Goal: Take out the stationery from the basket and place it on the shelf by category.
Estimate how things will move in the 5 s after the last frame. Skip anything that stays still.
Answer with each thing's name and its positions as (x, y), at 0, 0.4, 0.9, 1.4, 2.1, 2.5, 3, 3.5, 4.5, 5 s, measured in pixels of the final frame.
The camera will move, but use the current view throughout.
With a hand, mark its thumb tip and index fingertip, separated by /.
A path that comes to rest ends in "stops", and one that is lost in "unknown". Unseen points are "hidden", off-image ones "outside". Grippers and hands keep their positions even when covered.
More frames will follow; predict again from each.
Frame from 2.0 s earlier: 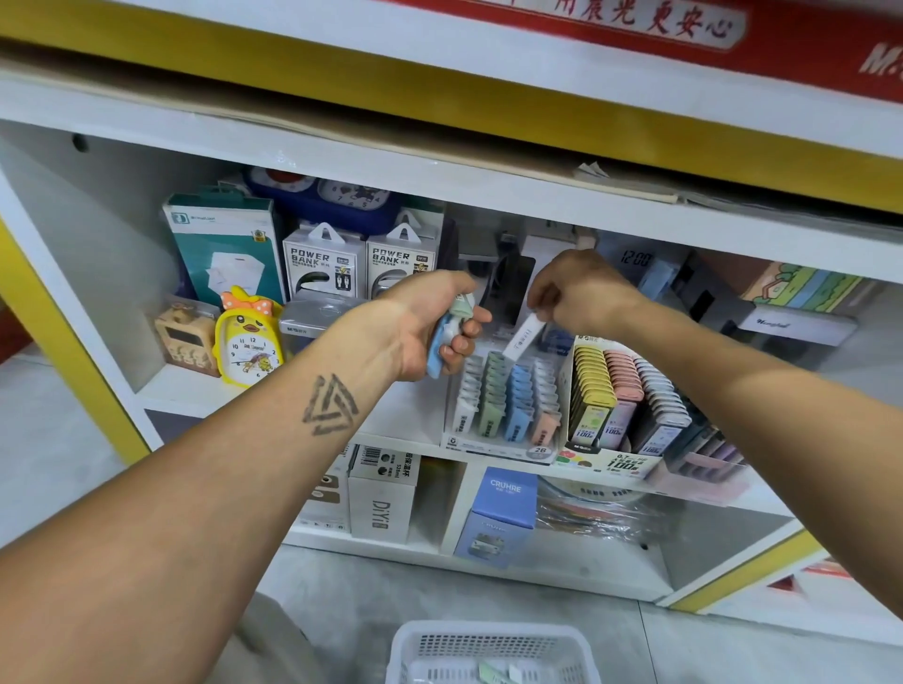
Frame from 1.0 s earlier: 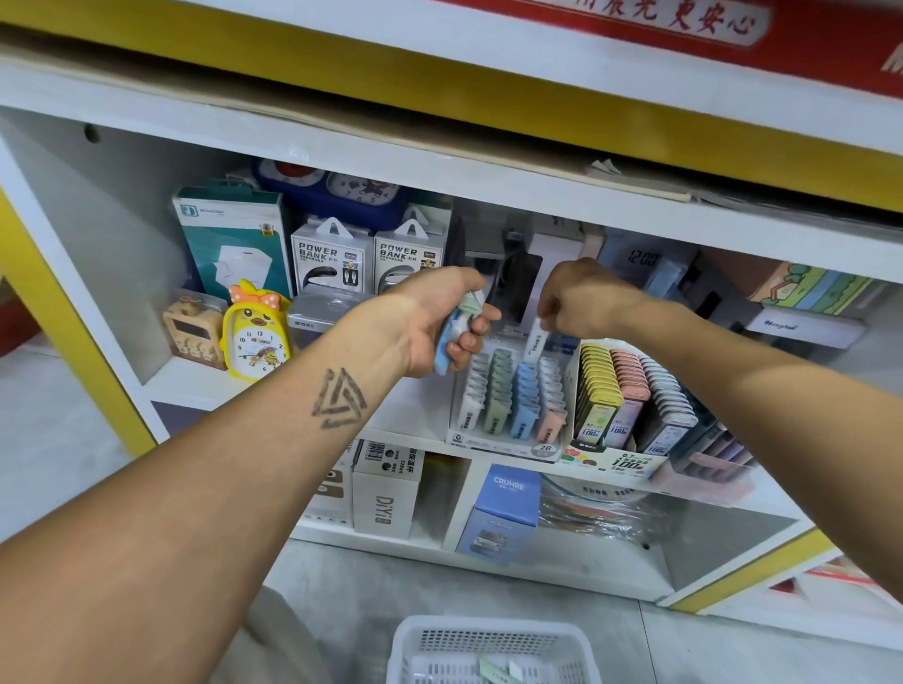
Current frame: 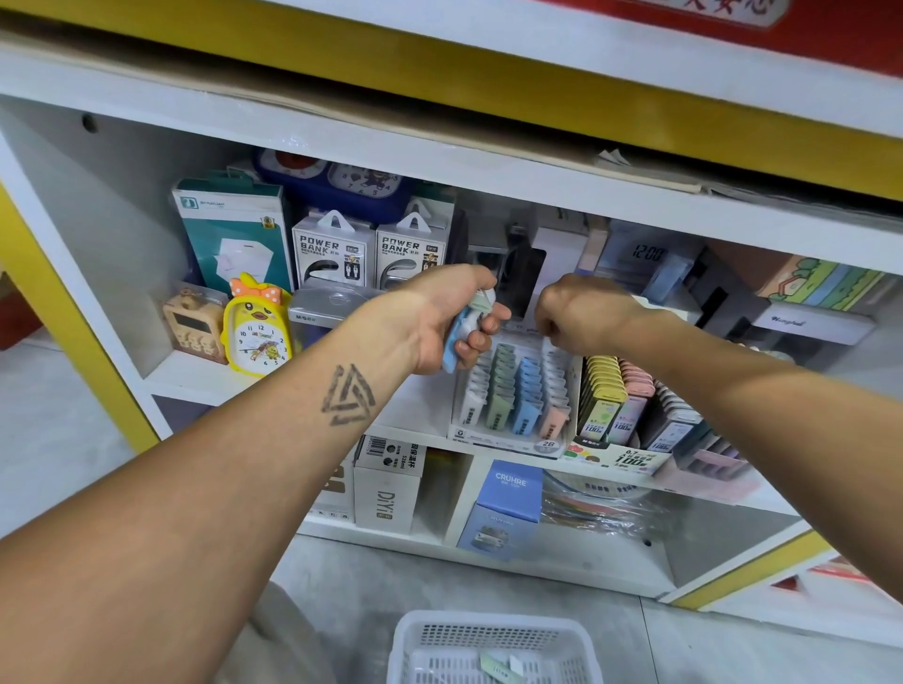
white eraser: (547, 343) (550, 346) (532, 327) (486, 346) hidden hidden hidden hidden hidden hidden
pale green eraser: (481, 302) (483, 303) (475, 294) (443, 286) (472, 301) (495, 289) (506, 338) hidden hidden hidden
light blue eraser: (453, 344) (453, 345) (447, 336) (409, 337) (419, 341) (418, 335) (426, 338) (432, 340) (501, 324) (539, 330)
white eraser: hidden hidden hidden hidden (442, 298) (427, 317) (448, 311) (456, 306) (449, 308) (469, 335)
left hand: (495, 289)/(509, 315) (495, 289)/(508, 315) (487, 283)/(499, 307) (471, 284)/(454, 299) (470, 304)/(474, 307) (446, 289)/(451, 303) (462, 306)/(462, 310) (459, 314)/(468, 317) (442, 290)/(456, 282) (474, 321)/(489, 322)
right hand: (564, 329)/(551, 336) (566, 330)/(551, 333) (544, 305)/(535, 305) (498, 335)/(488, 331) (493, 292)/(474, 269) (514, 277)/(517, 276) (521, 332)/(511, 331) (515, 339)/(508, 338) (504, 339)/(495, 295) (542, 314)/(539, 302)

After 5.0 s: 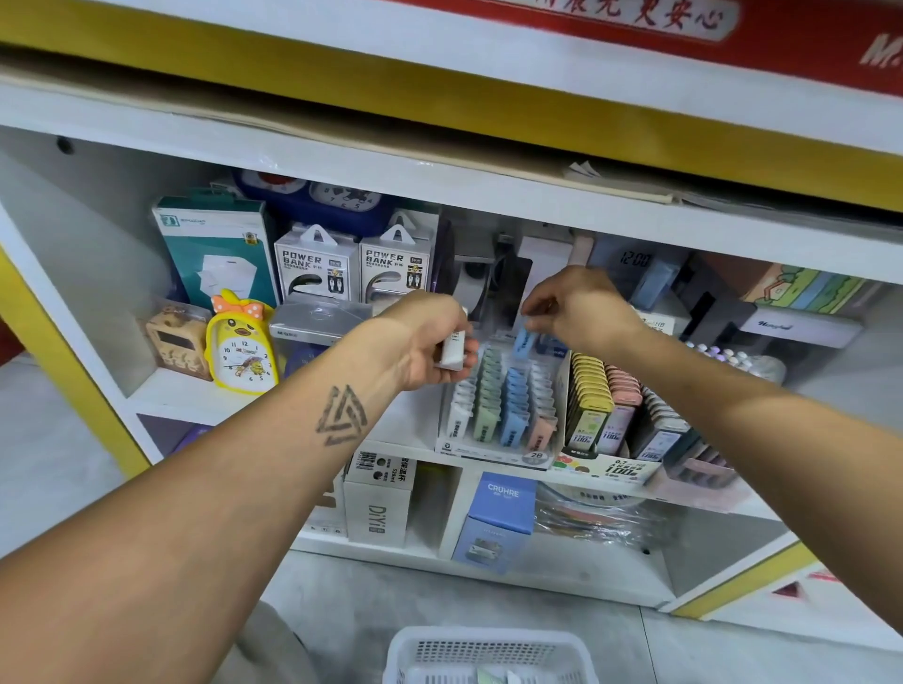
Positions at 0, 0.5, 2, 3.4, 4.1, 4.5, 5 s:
light blue eraser: (525, 340) (515, 356) hidden hidden hidden hidden hidden
white eraser: (453, 347) (457, 344) (532, 343) hidden hidden hidden hidden
white eraser: outside outside outside outside hidden hidden (568, 611)
pale green eraser: (490, 679) (490, 679) (490, 679) (490, 679) hidden hidden (536, 558)
left hand: (458, 333)/(473, 334) (456, 339)/(469, 338) (495, 417)/(505, 388) (514, 614)/(523, 601) outside outside (529, 607)/(538, 607)
right hand: (527, 324)/(525, 312) (518, 355)/(512, 345) (540, 328)/(531, 322) (599, 622)/(579, 627) outside outside (572, 587)/(567, 582)

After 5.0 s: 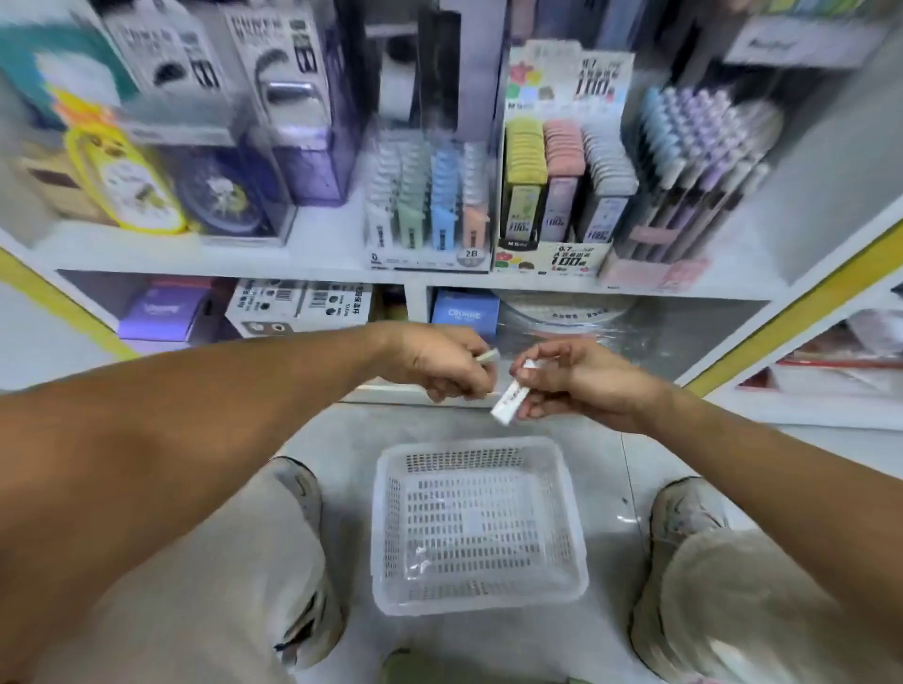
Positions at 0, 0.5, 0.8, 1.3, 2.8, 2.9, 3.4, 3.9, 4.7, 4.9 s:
white eraser: (514, 396) (478, 223) (452, 80) (452, 111) hidden hidden hidden hidden hidden hidden
pale green eraser: (485, 357) (419, 177) (345, 74) (320, 104) (321, 89) (334, 82) (389, 52) (397, 103) hidden hidden
left hand: (476, 398)/(484, 397) (454, 259)/(449, 246) (383, 138)/(389, 140) (344, 153)/(351, 150) (345, 138)/(356, 117) (353, 122)/(359, 102) (345, 115)/(376, 74) (398, 176)/(393, 149) (445, 156)/(441, 126) (477, 168)/(472, 123)
right hand: (519, 377)/(516, 375) (508, 199)/(514, 188) (500, 45)/(491, 51) (480, 89)/(466, 93) (405, 92)/(377, 91) (402, 82)/(384, 80) (409, 31)/(410, 36) (438, 94)/(413, 89) (460, 66)/(434, 70) (525, 50)/(497, 53)

